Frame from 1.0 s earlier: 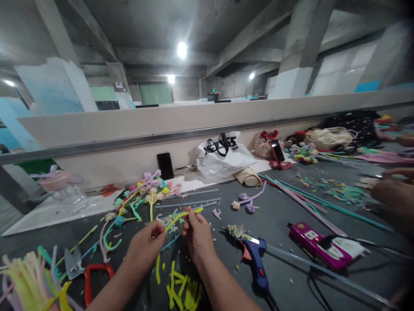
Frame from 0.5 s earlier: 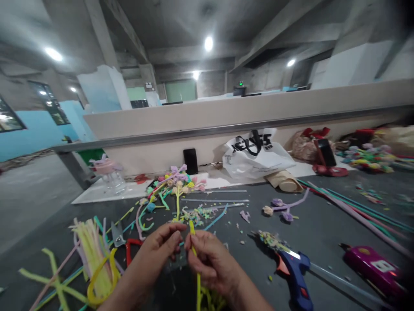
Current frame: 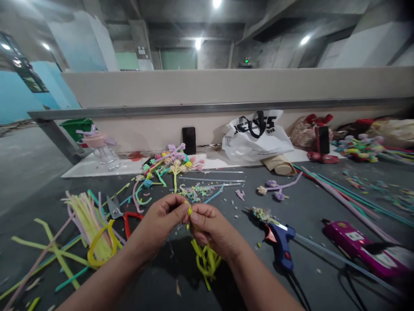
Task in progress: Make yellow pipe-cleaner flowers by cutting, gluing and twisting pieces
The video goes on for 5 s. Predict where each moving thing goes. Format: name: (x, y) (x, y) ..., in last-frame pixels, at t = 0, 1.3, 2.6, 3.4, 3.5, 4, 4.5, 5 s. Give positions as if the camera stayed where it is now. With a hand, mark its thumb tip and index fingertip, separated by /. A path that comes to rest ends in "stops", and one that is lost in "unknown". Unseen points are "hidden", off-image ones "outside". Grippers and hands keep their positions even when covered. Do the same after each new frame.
long yellow pipe cleaner: (190, 221) (226, 243) (212, 201) (186, 224) (186, 224) (163, 229) (194, 255) (184, 262)
left hand: (190, 204)/(189, 211) (200, 242)/(204, 249) (177, 234)/(191, 227) (182, 219)/(183, 219) (180, 217)/(181, 217) (164, 210)/(158, 207) (188, 253)/(186, 257) (203, 267)/(193, 282)
right hand: (191, 213)/(188, 222) (248, 185)/(249, 189) (212, 204)/(216, 204) (185, 227)/(192, 232) (186, 228)/(191, 232) (168, 241)/(163, 247) (292, 252)/(294, 255) (278, 245)/(284, 254)

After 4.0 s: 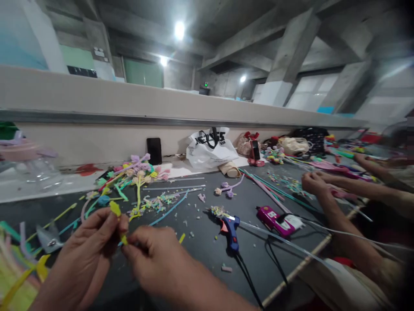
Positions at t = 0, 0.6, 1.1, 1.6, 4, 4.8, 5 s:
long yellow pipe cleaner: (124, 238) (156, 258) (147, 268) (137, 279) (145, 278) (150, 288) (155, 289)
blue hot glue gun: (230, 229) (230, 229) (231, 227) (221, 218) hidden (215, 228) (226, 220)
left hand: (125, 217)/(117, 217) (150, 257)/(149, 264) (166, 267)/(156, 287) (153, 251)/(148, 265) (140, 236)/(138, 247) (142, 245)/(143, 251) (142, 264)/(153, 261)
right hand: (129, 250)/(123, 259) (236, 234)/(239, 237) (228, 231)/(232, 237) (217, 216)/(210, 215) unknown

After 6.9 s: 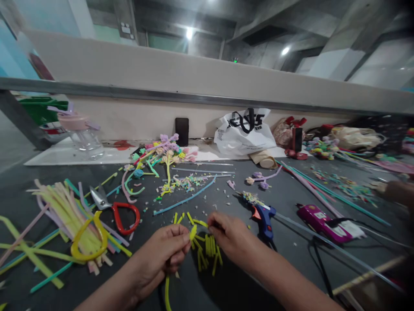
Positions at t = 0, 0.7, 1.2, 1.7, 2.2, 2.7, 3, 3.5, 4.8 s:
long yellow pipe cleaner: (167, 287) (163, 293) (164, 294) (164, 294) (162, 296) (163, 299) (162, 300) stops
short yellow pipe cleaner piece: (202, 224) (199, 242) (199, 242) (198, 242) (197, 244) (200, 243) (199, 244) (198, 245) (195, 242)
left hand: (191, 236)/(187, 245) (192, 236)/(188, 245) (195, 239)/(189, 248) (196, 241)/(191, 250) (195, 248)/(192, 252) (195, 249)/(193, 253) (196, 250)/(192, 254) (197, 250)/(193, 255) (193, 247)/(189, 248)
right hand: (214, 228)/(210, 232) (218, 250)/(210, 254) (220, 250)/(210, 254) (219, 250)/(210, 255) (213, 246)/(208, 255) (205, 246)/(199, 243) (203, 247)/(199, 247) (204, 247)/(201, 247) (205, 243)/(200, 245)

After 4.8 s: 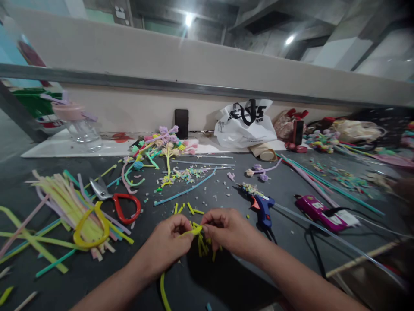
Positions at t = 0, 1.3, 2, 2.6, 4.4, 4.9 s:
long yellow pipe cleaner: (162, 281) (185, 247) (167, 279) (191, 260) (194, 266) (193, 272)
short yellow pipe cleaner piece: (197, 230) (189, 195) (199, 217) (214, 215) (200, 225) (202, 230)
left hand: (194, 235)/(190, 236) (183, 212)/(187, 224) (191, 240)/(184, 247) (183, 225)/(196, 208) (191, 239)/(205, 234) (190, 241)/(196, 247)
right hand: (206, 231)/(201, 232) (203, 226)/(199, 218) (202, 217)/(197, 218) (218, 213)/(219, 219) (206, 213)/(193, 226) (184, 224)/(193, 238)

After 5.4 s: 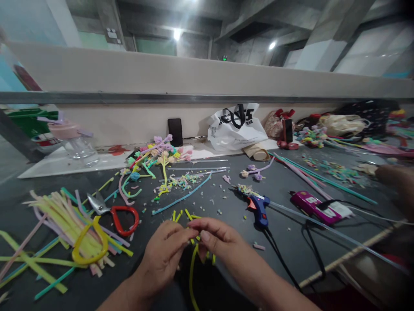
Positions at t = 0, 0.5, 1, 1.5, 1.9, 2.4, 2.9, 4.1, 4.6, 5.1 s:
long yellow pipe cleaner: (191, 275) (192, 286) (187, 285) (159, 274) (155, 268) (179, 228) (191, 231) (163, 267) (152, 267) (165, 279)
short yellow pipe cleaner piece: (201, 239) (204, 243) (216, 229) (200, 221) (192, 218) (197, 222) (205, 230) (193, 218) (185, 215) (199, 235)
short yellow pipe cleaner piece: hidden hidden hidden hidden hidden hidden (211, 228) (196, 230) (203, 231) (203, 231)
left hand: (185, 243)/(198, 239) (202, 247)/(199, 244) (205, 236)/(204, 244) (193, 227)/(189, 233) (187, 222)/(181, 234) (182, 227)/(185, 231) (179, 241)/(188, 228) (185, 218)/(182, 234) (181, 214)/(176, 232) (194, 235)/(194, 245)
right hand: (200, 234)/(192, 229) (241, 250)/(234, 244) (254, 255)/(243, 247) (222, 231)/(214, 232) (217, 234)/(209, 234) (218, 236)/(215, 239) (221, 230)/(220, 237) (206, 230)/(205, 238) (213, 226)/(208, 232) (209, 233)/(203, 233)

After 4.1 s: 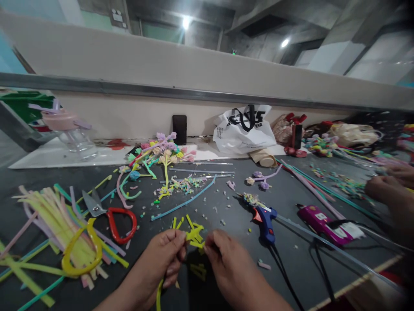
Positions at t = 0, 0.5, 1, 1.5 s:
long yellow pipe cleaner: (160, 289) (148, 290) (162, 306) (161, 310)
short yellow pipe cleaner piece: (195, 232) (187, 229) (202, 254) (202, 262)
short yellow pipe cleaner piece: (198, 244) (205, 248) stops
left hand: (187, 232)/(182, 249) (183, 229)/(176, 247) (197, 256)/(195, 264) (199, 260)/(195, 274)
right hand: (209, 246)/(207, 255) (217, 242)/(211, 249) (214, 253)/(207, 253) (217, 255)/(208, 268)

